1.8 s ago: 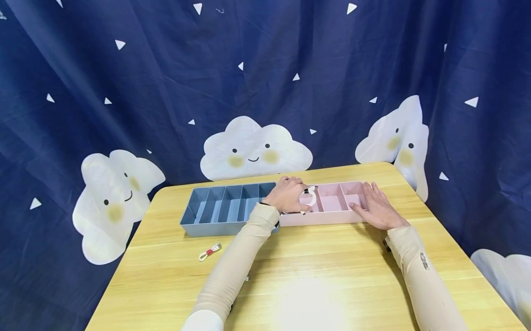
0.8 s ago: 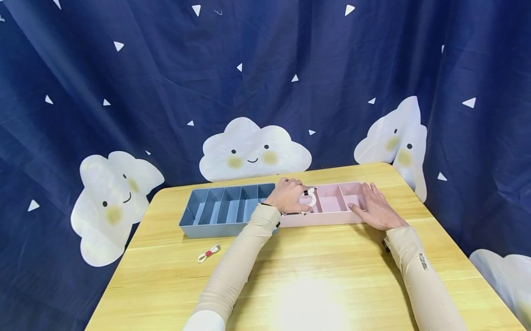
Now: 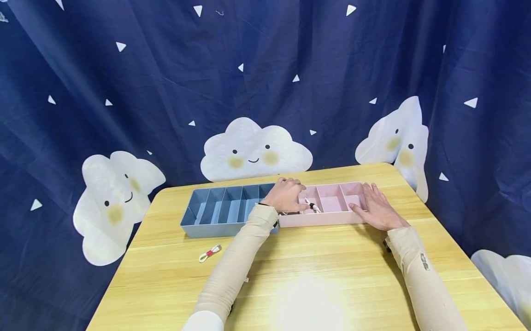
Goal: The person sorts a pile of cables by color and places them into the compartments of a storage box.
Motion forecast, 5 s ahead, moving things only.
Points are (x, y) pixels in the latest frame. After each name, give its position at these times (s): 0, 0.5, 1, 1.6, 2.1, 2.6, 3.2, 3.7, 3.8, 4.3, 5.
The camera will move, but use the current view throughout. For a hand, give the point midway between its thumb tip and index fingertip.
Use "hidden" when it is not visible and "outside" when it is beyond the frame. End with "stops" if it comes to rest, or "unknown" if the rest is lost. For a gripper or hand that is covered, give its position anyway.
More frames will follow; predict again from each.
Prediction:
left hand: (306, 198) (302, 198) (288, 195) (264, 196) (235, 210) (220, 242) (215, 273) (216, 292) (216, 295) (216, 306) (218, 310)

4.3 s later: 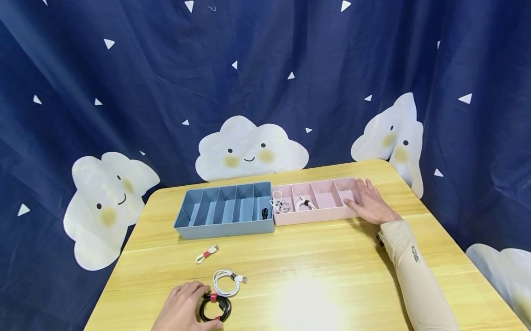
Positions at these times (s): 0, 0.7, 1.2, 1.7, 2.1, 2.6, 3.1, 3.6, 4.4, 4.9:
coiled black cable with red ties: (216, 308) (215, 309) (215, 311) (215, 311) (213, 312) (212, 308) (211, 301) (213, 291) (217, 274) (223, 253)
left hand: (214, 308) (216, 312) (217, 313) (216, 313) (215, 313) (215, 309) (214, 301) (215, 292) (218, 273) (224, 254)

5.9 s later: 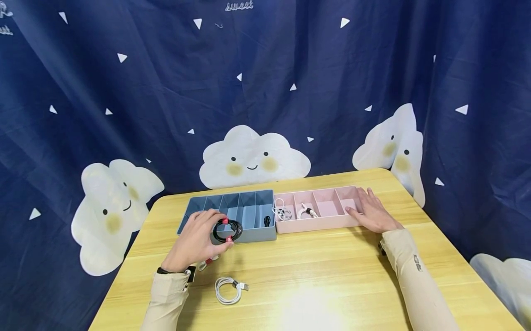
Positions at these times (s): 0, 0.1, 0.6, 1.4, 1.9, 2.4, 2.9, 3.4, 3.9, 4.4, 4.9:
coiled black cable with red ties: (227, 231) (227, 229) (228, 224) (233, 217) (236, 214) (237, 211) (240, 212) (241, 210) (241, 211) (244, 210) (246, 210)
left hand: (227, 233) (227, 231) (228, 225) (233, 218) (236, 213) (238, 211) (241, 212) (241, 211) (242, 210) (244, 210) (246, 211)

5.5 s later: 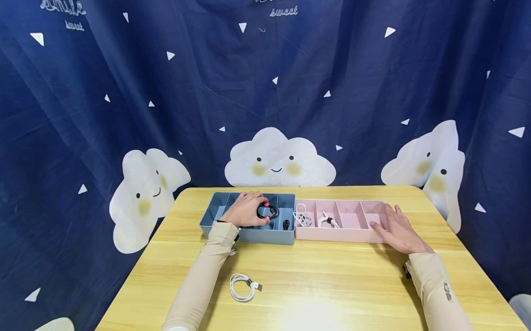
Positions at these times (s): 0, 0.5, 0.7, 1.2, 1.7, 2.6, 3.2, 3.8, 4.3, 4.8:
left hand: (267, 212) (267, 212) (266, 211) (265, 213) (266, 211) (251, 210) (240, 217) (232, 228) (229, 239) (229, 247)

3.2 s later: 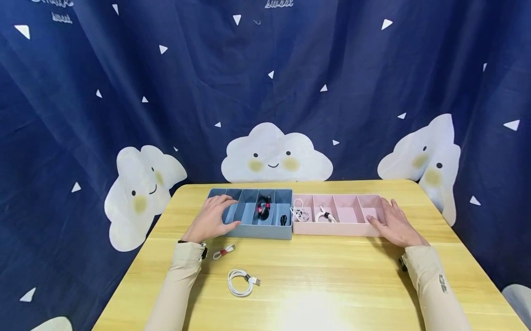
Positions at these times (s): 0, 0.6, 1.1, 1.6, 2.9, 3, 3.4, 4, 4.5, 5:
left hand: (237, 214) (229, 225) (226, 236) (226, 244) (225, 255) (225, 255) (225, 255) (224, 255) stops

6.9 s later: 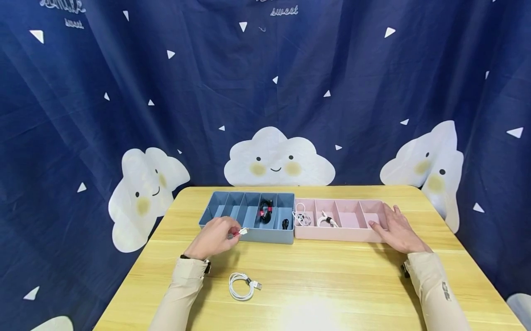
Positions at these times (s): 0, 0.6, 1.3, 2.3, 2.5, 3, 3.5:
small white cable with red tie: (237, 234) (244, 225) (253, 217) (271, 209) (277, 208) (287, 205) (297, 204)
left hand: (237, 236) (243, 227) (253, 219) (270, 212) (274, 212) (285, 209) (296, 208)

